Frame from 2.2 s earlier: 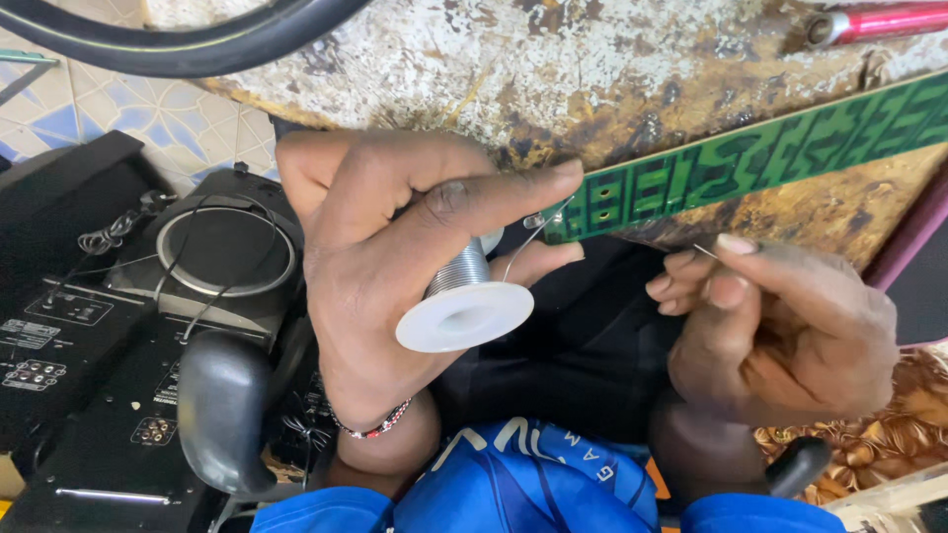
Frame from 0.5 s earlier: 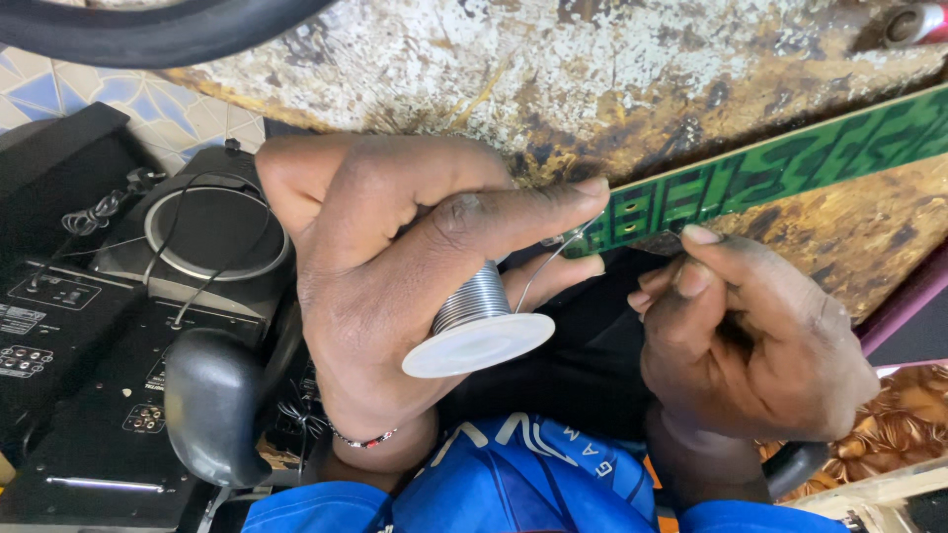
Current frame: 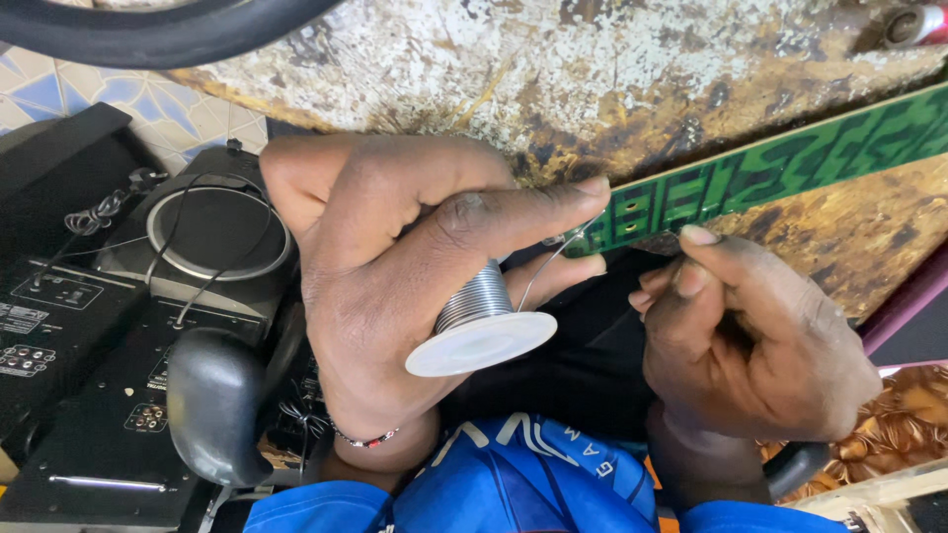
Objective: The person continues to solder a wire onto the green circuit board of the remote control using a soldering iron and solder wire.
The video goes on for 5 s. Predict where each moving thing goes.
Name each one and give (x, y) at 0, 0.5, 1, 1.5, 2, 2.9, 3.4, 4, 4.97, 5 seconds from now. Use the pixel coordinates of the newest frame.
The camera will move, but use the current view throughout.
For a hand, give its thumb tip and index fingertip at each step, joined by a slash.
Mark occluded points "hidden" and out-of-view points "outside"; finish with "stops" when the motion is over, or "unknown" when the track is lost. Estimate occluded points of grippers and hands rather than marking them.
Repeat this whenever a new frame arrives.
left hand: (604, 250)/(587, 194) (601, 247)/(587, 193) (593, 242)/(586, 200) (584, 249)/(583, 200) (596, 246)/(581, 195) (597, 247)/(588, 195) (596, 243)/(586, 194) (584, 246)/(582, 195) (594, 252)/(588, 195) (595, 252)/(588, 194)

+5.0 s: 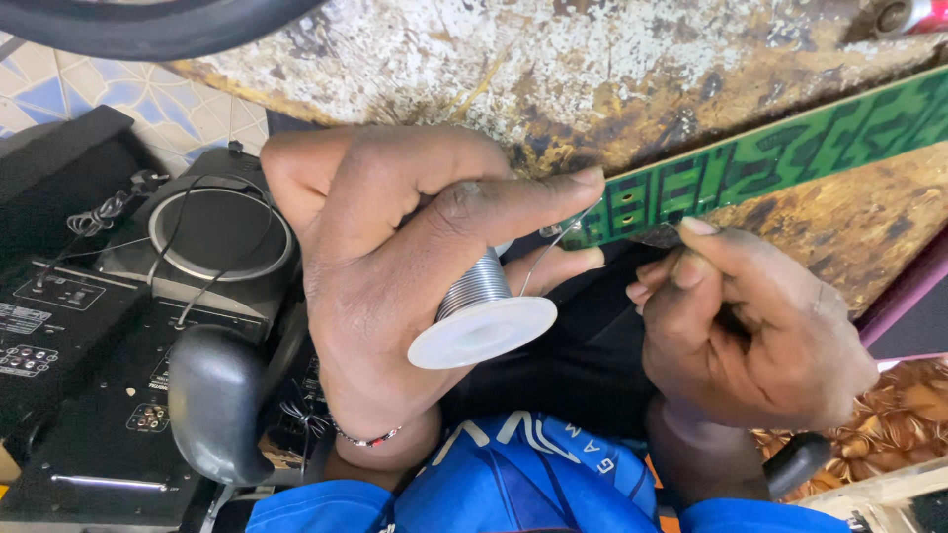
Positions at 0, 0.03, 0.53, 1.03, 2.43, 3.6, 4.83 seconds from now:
white spool of solder wire: (478, 306) (479, 306) (481, 307) (482, 307) (432, 356) outside (497, 213)
green circuit board: (778, 154) (777, 154) (779, 153) (775, 155) (809, 179) stops
short thin wire: (674, 225) (674, 225) (675, 224) (671, 225) (815, 240) hidden hidden
left hand: (591, 243)/(585, 186) (592, 243)/(585, 184) (599, 247)/(587, 182) (592, 254)/(588, 185) (594, 356)/(516, 320) outside (596, 265)/(549, 208)
right hand: (707, 253)/(693, 233) (708, 252)/(694, 233) (710, 251)/(690, 231) (712, 253)/(691, 233) (847, 258)/(856, 250) unknown

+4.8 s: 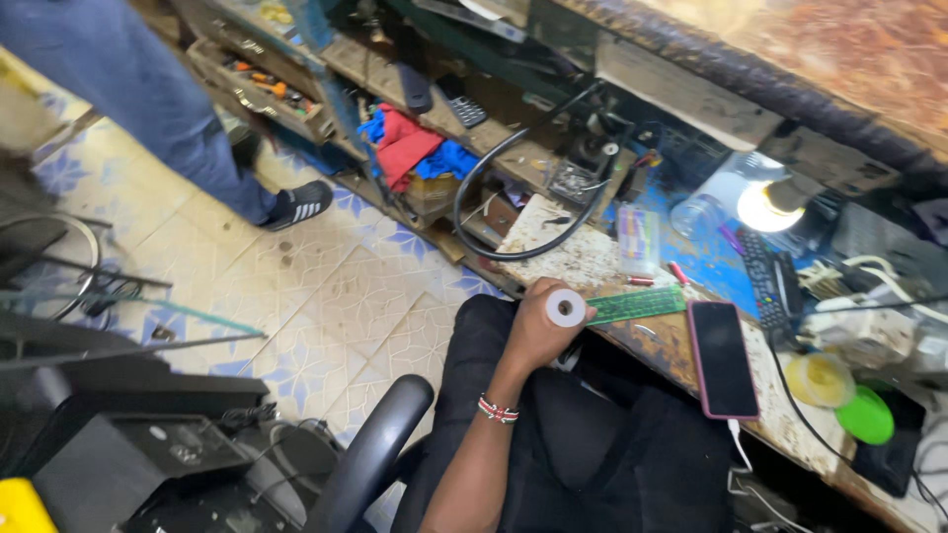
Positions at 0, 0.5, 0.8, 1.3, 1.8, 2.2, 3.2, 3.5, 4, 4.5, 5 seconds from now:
white spool of solder wire: (564, 308) (570, 305) (570, 303) (573, 324) (582, 328) stops
soldering iron: hidden hidden hidden (759, 405) (714, 379) (723, 380) (700, 360) stops
left hand: (592, 321)/(577, 312) (597, 318)/(586, 307) (600, 315)/(586, 297) (604, 331)/(587, 320) stops

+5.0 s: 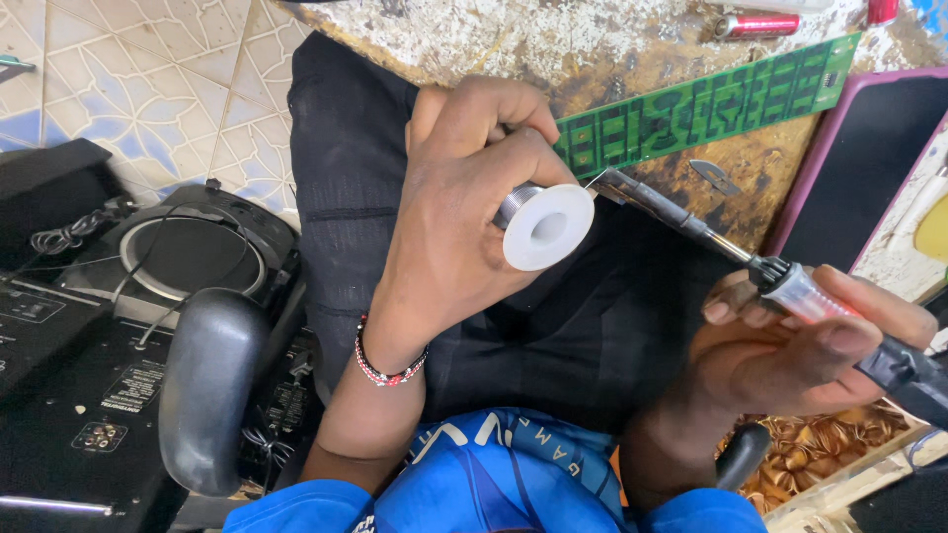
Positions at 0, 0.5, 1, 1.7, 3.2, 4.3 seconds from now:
white spool of solder wire: (544, 224) (538, 226) (548, 224) (562, 216) (557, 218) (683, 104)
soldering iron: (803, 292) (805, 291) (842, 297) (827, 289) (830, 295) (901, 324)
left hand: (580, 199)/(564, 211) (584, 197)/(557, 206) (617, 206)/(582, 208) (624, 198)/(591, 200) (617, 190)/(580, 195) (791, 160)/(595, 72)
right hand: (855, 350)/(839, 298) (860, 353)/(837, 301) (890, 362)/(870, 298) (886, 351)/(860, 296) (890, 362)/(864, 306) outside

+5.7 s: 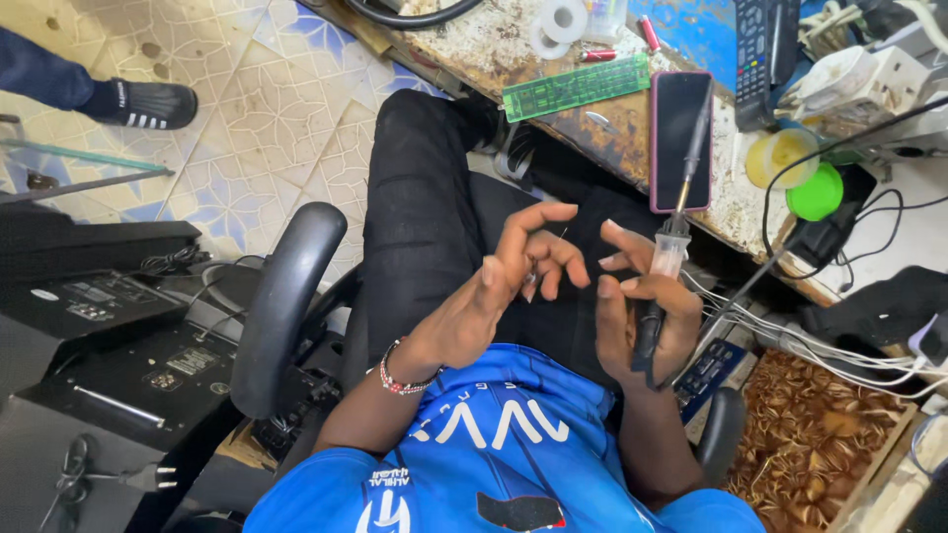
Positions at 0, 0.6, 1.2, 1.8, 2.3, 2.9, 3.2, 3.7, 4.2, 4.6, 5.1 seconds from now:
white spool of solder wire: (560, 22) (560, 22) (560, 22) (565, 10) (531, 68) (532, 85) stops
soldering iron: (670, 252) (654, 248) (654, 198) (686, 146) (660, 148) (704, 174) (732, 202) (689, 196) (693, 204) (690, 203) (683, 193)
short thin wire: hidden hidden (580, 223) hidden hidden (567, 127) (562, 132) stops
left hand: (485, 266)/(569, 217) (514, 319)/(583, 232) (576, 228)/(572, 227) (556, 10)/(553, 19) (525, 54)/(514, 61) (562, 144)/(556, 130) (561, 146)/(552, 135) (557, 141)/(553, 135) stops
right hand: (601, 283)/(625, 299) (597, 290)/(623, 295) (599, 237)/(623, 243) (637, 188)/(664, 185) (619, 188)/(644, 181) (714, 228)/(728, 169) (752, 251)/(751, 197) (710, 202)/(713, 201) (723, 225)/(700, 207) (719, 219)/(703, 202) (707, 199)/(701, 194)

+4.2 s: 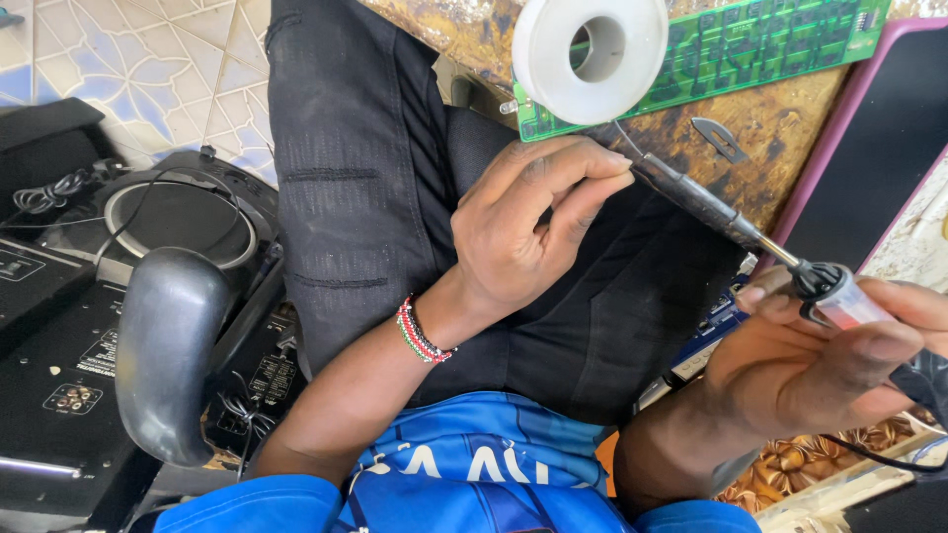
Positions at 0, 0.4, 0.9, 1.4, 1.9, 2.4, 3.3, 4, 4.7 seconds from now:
white spool of solder wire: (590, 52) (590, 52) (590, 52) (590, 52) (590, 52) (590, 52) (590, 52) (603, 42) outside
soldering iron: (841, 302) (836, 299) (838, 298) (837, 299) (841, 300) (834, 297) (844, 298) (868, 310) (855, 331)
short thin wire: (635, 167) (634, 167) (635, 166) (634, 167) (635, 167) (634, 165) (636, 166) (628, 117) (666, 274)
left hand: (619, 186)/(614, 171) (618, 187)/(614, 171) (617, 186)/(614, 172) (618, 189)/(613, 174) (619, 187)/(614, 173) (618, 184)/(611, 168) (618, 184)/(613, 170) (597, 121)/(591, 106) (647, 284)/(650, 276)
right hand: (894, 392)/(850, 299) (890, 381)/(859, 291) (896, 371)/(867, 292) (892, 372)/(866, 296) (894, 365)/(874, 307) (888, 379)/(855, 285) (902, 353)/(870, 312) (922, 367)/(900, 312) (798, 376)/(816, 371)

